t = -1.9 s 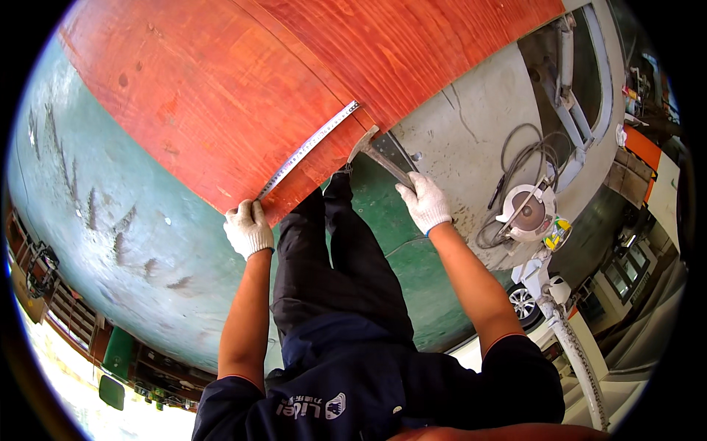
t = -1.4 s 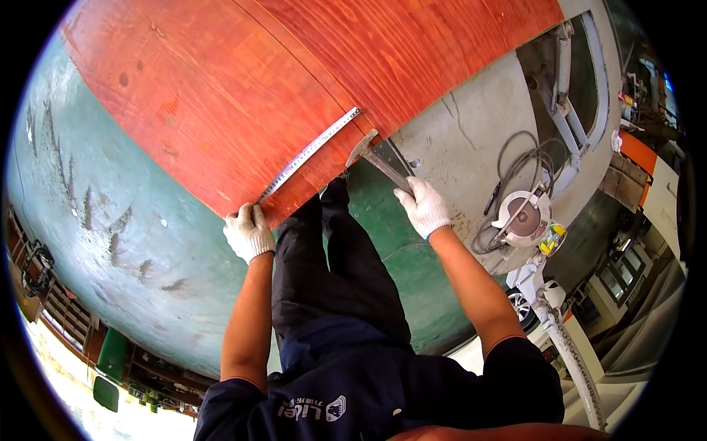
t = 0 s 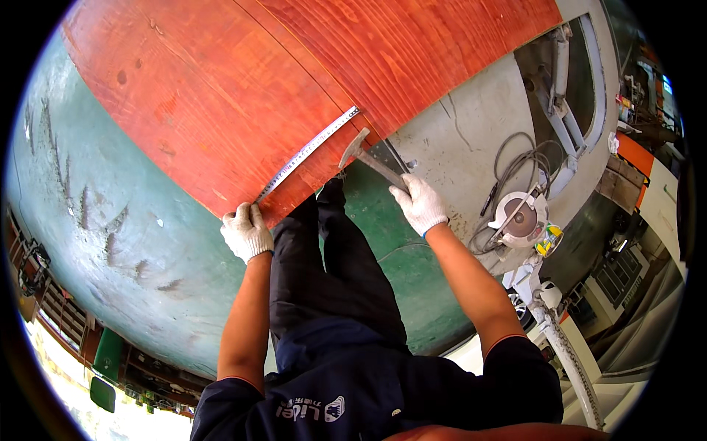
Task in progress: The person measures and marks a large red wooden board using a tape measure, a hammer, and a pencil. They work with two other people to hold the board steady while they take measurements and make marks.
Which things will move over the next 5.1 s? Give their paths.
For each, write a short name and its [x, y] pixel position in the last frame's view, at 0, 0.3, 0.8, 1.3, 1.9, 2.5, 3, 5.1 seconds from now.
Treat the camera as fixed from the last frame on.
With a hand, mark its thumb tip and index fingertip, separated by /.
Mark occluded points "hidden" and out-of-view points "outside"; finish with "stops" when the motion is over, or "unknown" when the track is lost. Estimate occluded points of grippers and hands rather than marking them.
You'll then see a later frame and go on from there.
tape measure: [298, 158] [298, 157] [299, 157] [297, 155] [169, 137] [58, 54] hidden hidden
metal hammer: [379, 166] [382, 165] [381, 165] [381, 191] [304, 217] [144, 109] outside hidden
left hand: [255, 206]/[251, 208] [255, 207]/[251, 208] [254, 207]/[250, 207] [255, 202]/[251, 205] [145, 187]/[149, 190] [43, 105]/[46, 110] unknown
right hand: [394, 187]/[404, 177] [395, 187]/[406, 177] [394, 187]/[404, 177] [390, 215]/[397, 209] [302, 251]/[315, 246] [138, 141]/[154, 141] [98, 11]/[111, 13] unknown

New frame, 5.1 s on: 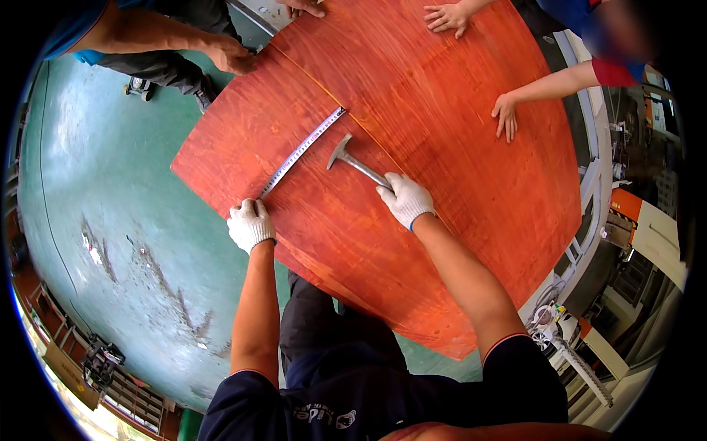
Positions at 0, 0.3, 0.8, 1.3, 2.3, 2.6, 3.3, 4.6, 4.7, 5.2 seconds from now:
tape measure: [295, 155] [295, 155] [291, 156] [290, 157] [306, 169] [410, 262] [463, 310] [455, 313] [455, 312] [450, 326]
metal hammer: [365, 170] [364, 170] [366, 163] [365, 164] [393, 287] [424, 315] [438, 382] [493, 322] [492, 322] [486, 308]
left hand: [258, 201]/[253, 205] [257, 202]/[253, 207] [255, 204]/[250, 207] [254, 204]/[249, 207] [270, 216]/[264, 215] [373, 289]/[369, 292] [443, 328]/[440, 330] [444, 338]/[442, 341] stops
right hand: [382, 188]/[392, 188] [383, 185]/[392, 187] [383, 182]/[392, 184] [381, 185]/[389, 187] [393, 306]/[392, 309] [417, 332]/[411, 331] [433, 390]/[427, 389] [498, 328]/[498, 325] [497, 328]/[497, 325] [486, 315]/[485, 311]

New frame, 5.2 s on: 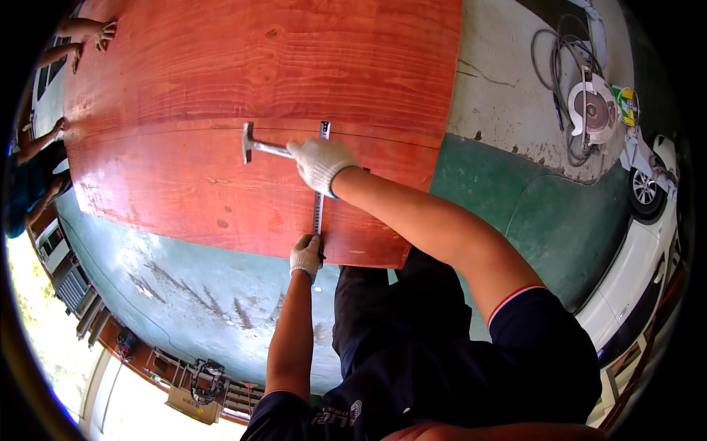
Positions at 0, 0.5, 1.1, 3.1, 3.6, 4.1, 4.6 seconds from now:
tape measure: [318, 209] [318, 208] [316, 212] [140, 186] [99, 178] [102, 161] [103, 162]
metal hammer: [273, 149] [282, 150] [282, 149] [298, 226] [191, 183] [136, 177] [97, 159]
left hand: [317, 234]/[322, 241] [316, 234]/[321, 243] [315, 235]/[321, 241] [152, 224]/[158, 223] [105, 206]/[109, 211] [101, 193]/[106, 196] [101, 194]/[106, 198]
right hand: [306, 160]/[303, 153] [312, 167]/[308, 159] [309, 165]/[306, 160] [308, 257]/[313, 239] [196, 203]/[202, 189] [132, 197]/[140, 185] [95, 163]/[98, 158]

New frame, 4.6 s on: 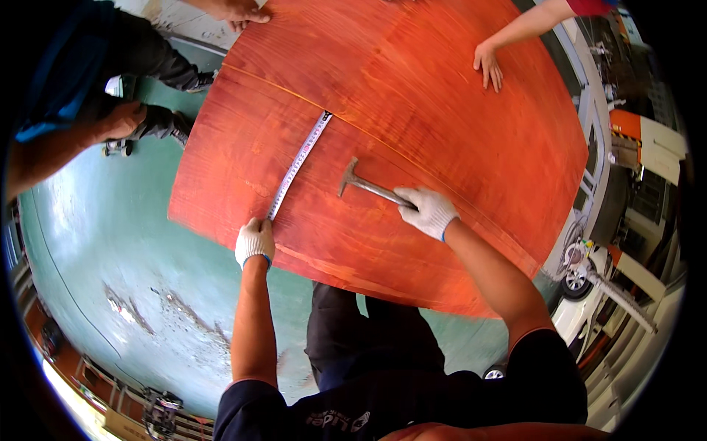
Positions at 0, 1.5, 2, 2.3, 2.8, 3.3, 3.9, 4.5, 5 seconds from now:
tape measure: [294, 168] [293, 178] [293, 176] [290, 174] [351, 211] [479, 268] [488, 268] stops
metal hammer: [377, 190] [361, 188] [364, 166] [377, 194] [425, 277] [500, 288] stops
left hand: [267, 220]/[264, 226] [266, 230]/[264, 237] [267, 228]/[264, 233] [263, 227]/[261, 233] [326, 258]/[327, 266] [462, 295]/[460, 300] [480, 295]/[477, 298] [479, 296]/[477, 300] [480, 299]/[479, 304]
right hand: [403, 205]/[402, 198] [381, 206]/[381, 188] [390, 183]/[389, 166] [395, 214]/[395, 200] [430, 296]/[432, 298] [493, 298]/[489, 300] stops

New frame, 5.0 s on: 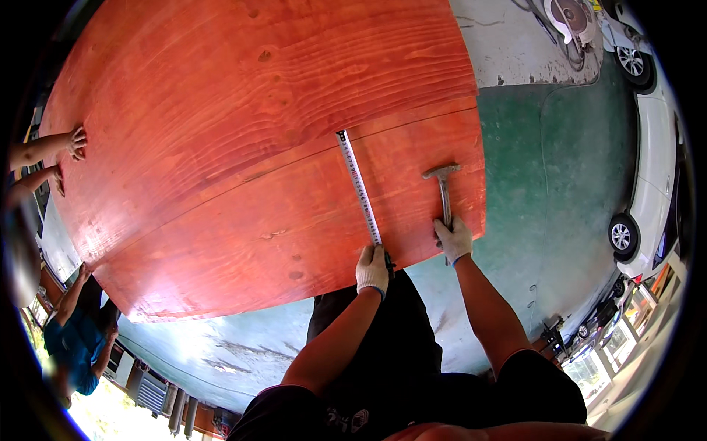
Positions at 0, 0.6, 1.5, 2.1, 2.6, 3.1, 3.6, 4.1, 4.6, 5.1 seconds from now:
metal hammer: [445, 197] [448, 199] [442, 197] [448, 189] [316, 69] [312, 67] [317, 69] [321, 69] stops
left hand: [379, 244]/[385, 253] [380, 247]/[385, 254] [263, 101]/[226, 83] [278, 99]/[239, 90] [280, 99]/[242, 90] [255, 112]/[216, 108] [206, 165]/[157, 164] [207, 165]/[157, 164] stops
right hand: [437, 221]/[441, 228] [438, 221]/[441, 228] [435, 220]/[438, 226] [438, 212]/[443, 217] [323, 99]/[346, 93] [317, 111]/[342, 91] [320, 114]/[344, 92] [323, 114]/[347, 96] [329, 111]/[351, 90] [327, 110]/[350, 90]

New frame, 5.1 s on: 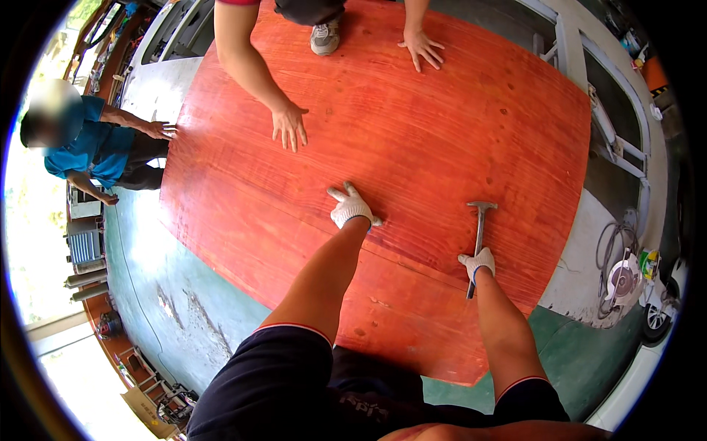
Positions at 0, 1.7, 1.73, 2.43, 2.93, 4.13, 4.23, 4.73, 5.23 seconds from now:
metal hammer: [479, 230] [481, 229] [480, 229] [488, 228] [491, 227] [481, 228] [480, 228] [482, 228] [369, 306]
left hand: [379, 223]/[344, 181] [380, 220]/[342, 179] [380, 220]/[342, 179] [371, 234]/[349, 197] [326, 202]/[327, 179] unknown
right hand: [461, 256]/[478, 254] [462, 253]/[479, 251] [462, 253]/[479, 251] [470, 246]/[485, 249] [472, 243]/[489, 246] [461, 247]/[474, 250] [461, 247]/[475, 250] [463, 244]/[477, 247] [373, 324]/[384, 327]

